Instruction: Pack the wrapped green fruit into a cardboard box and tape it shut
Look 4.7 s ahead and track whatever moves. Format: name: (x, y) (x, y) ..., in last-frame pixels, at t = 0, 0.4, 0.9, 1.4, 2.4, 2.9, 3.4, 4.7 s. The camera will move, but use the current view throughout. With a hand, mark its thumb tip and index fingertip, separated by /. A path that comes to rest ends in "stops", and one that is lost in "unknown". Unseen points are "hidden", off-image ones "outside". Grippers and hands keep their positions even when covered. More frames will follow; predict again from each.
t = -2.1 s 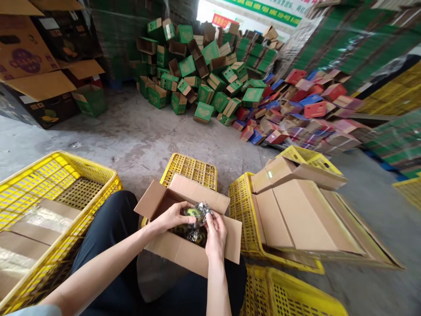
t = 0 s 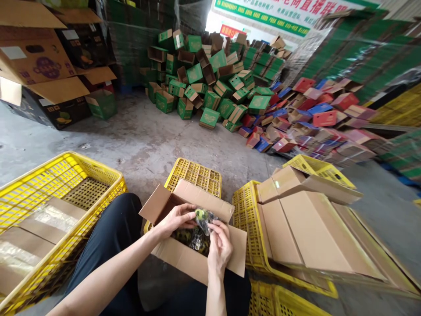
plastic-wrapped green fruit: (204, 219) (201, 219) (200, 220) (203, 217) (204, 232) hidden hidden hidden
plastic-wrapped green fruit: hidden hidden hidden hidden (177, 226) (180, 226) (183, 224) (197, 220)
left hand: (198, 213)/(198, 208) (199, 221)/(199, 213) (198, 212)/(200, 216) (192, 204)/(197, 208) (179, 216)/(182, 202) (177, 223)/(180, 223) (181, 230)/(185, 229) (195, 211)/(195, 217)
right hand: (213, 228)/(207, 227) (207, 222)/(212, 214) (201, 224)/(207, 212) (206, 223)/(207, 214) (213, 220)/(211, 215) (214, 220)/(211, 215) (213, 220)/(210, 216) (211, 221)/(214, 212)

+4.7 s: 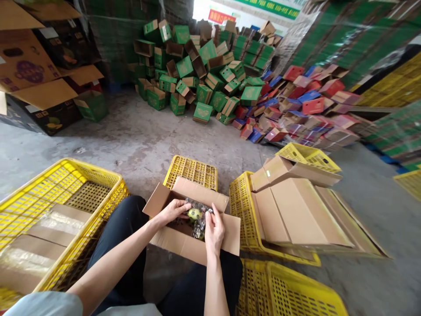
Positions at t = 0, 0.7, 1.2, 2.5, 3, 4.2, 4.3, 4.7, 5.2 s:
plastic-wrapped green fruit: hidden hidden hidden hidden hidden hidden hidden (188, 216) (201, 216)
left hand: (193, 205)/(194, 210) (192, 206)/(190, 201) (190, 208)/(188, 194) (193, 212)/(194, 209) (193, 216)/(196, 202) (175, 209)/(182, 210) (175, 210)/(180, 213) (179, 210)/(181, 214) (185, 203)/(190, 199)
right hand: (208, 212)/(211, 204) (205, 218)/(201, 219) (201, 213)/(208, 203) (204, 216)/(205, 212) (205, 215)/(202, 211) (192, 218)/(194, 209) (189, 223)/(191, 209) (189, 221)/(190, 215) (203, 216)/(212, 205)

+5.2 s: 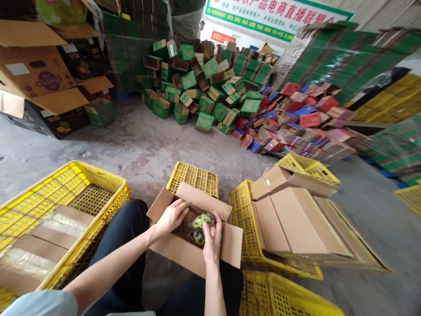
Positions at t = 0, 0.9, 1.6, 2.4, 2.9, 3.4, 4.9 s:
plastic-wrapped green fruit: (203, 221) (195, 215) (196, 216) (192, 216) (193, 214) (192, 213) (190, 211)
left hand: (188, 208)/(193, 204) (191, 214)/(194, 205) (191, 215)/(193, 209) (190, 214)/(190, 204) (190, 218)/(191, 197) (192, 214)/(193, 205) (191, 218)/(192, 204)
right hand: (205, 221)/(214, 211) (199, 223)/(205, 211) (201, 223)/(205, 215) (202, 227)/(200, 223) (203, 219)/(203, 213) (203, 219)/(202, 215) unknown

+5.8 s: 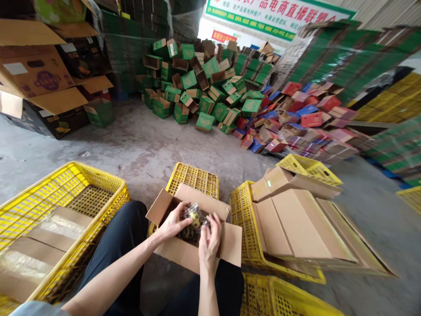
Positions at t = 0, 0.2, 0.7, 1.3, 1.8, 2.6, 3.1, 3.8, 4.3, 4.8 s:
plastic-wrapped green fruit: (195, 216) (195, 214) (195, 220) (194, 218) (196, 219) (194, 217) (186, 218) hidden hidden hidden
left hand: (193, 218)/(192, 205) (191, 214)/(190, 201) (188, 209)/(186, 212) (194, 224)/(194, 212) (195, 227)/(194, 214) (191, 215)/(193, 208) (187, 218)/(191, 209) (190, 216)/(193, 213) stops
right hand: (206, 225)/(206, 219) (205, 222)/(213, 214) (207, 224)/(206, 223) (204, 225)/(206, 218) (198, 224)/(202, 215) (199, 224)/(207, 210) unknown

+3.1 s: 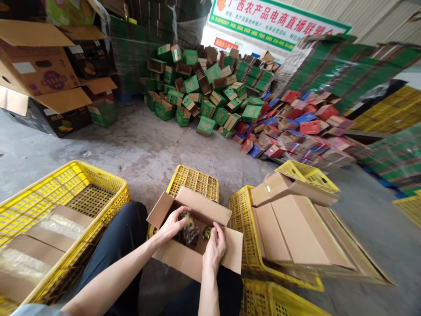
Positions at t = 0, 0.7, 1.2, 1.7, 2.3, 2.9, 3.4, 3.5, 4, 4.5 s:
plastic-wrapped green fruit: (207, 233) (208, 234) (205, 233) (209, 233) (195, 225) (196, 228) (198, 226) (197, 224) (196, 222) (197, 227)
left hand: (188, 220)/(192, 211) (191, 218)/(194, 216) (192, 218)/(194, 215) (192, 218)/(194, 215) (192, 216)/(192, 214) (192, 213)/(188, 220) (192, 215)/(195, 219) (192, 215)/(194, 219) (191, 220)/(191, 205) (193, 220)/(191, 220)

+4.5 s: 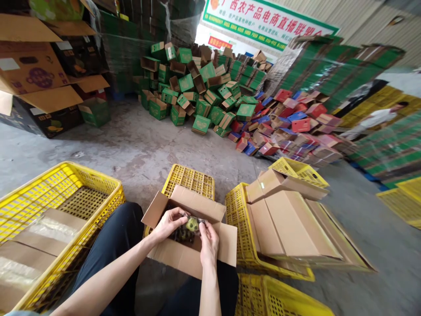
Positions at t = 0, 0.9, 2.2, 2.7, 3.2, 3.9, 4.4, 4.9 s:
left hand: (188, 218)/(186, 218) (189, 215)/(190, 213) (189, 216)/(191, 214) (188, 214)/(189, 214) (190, 219)/(190, 212) (185, 208)/(186, 205) (184, 208)/(185, 205) (175, 204)/(180, 199)
right hand: (202, 223)/(200, 219) (203, 224)/(202, 221) (204, 223)/(202, 223) (204, 223)/(202, 221) (193, 225)/(197, 213) (187, 236)/(187, 226) (204, 235)/(195, 229) (185, 235)/(181, 217)

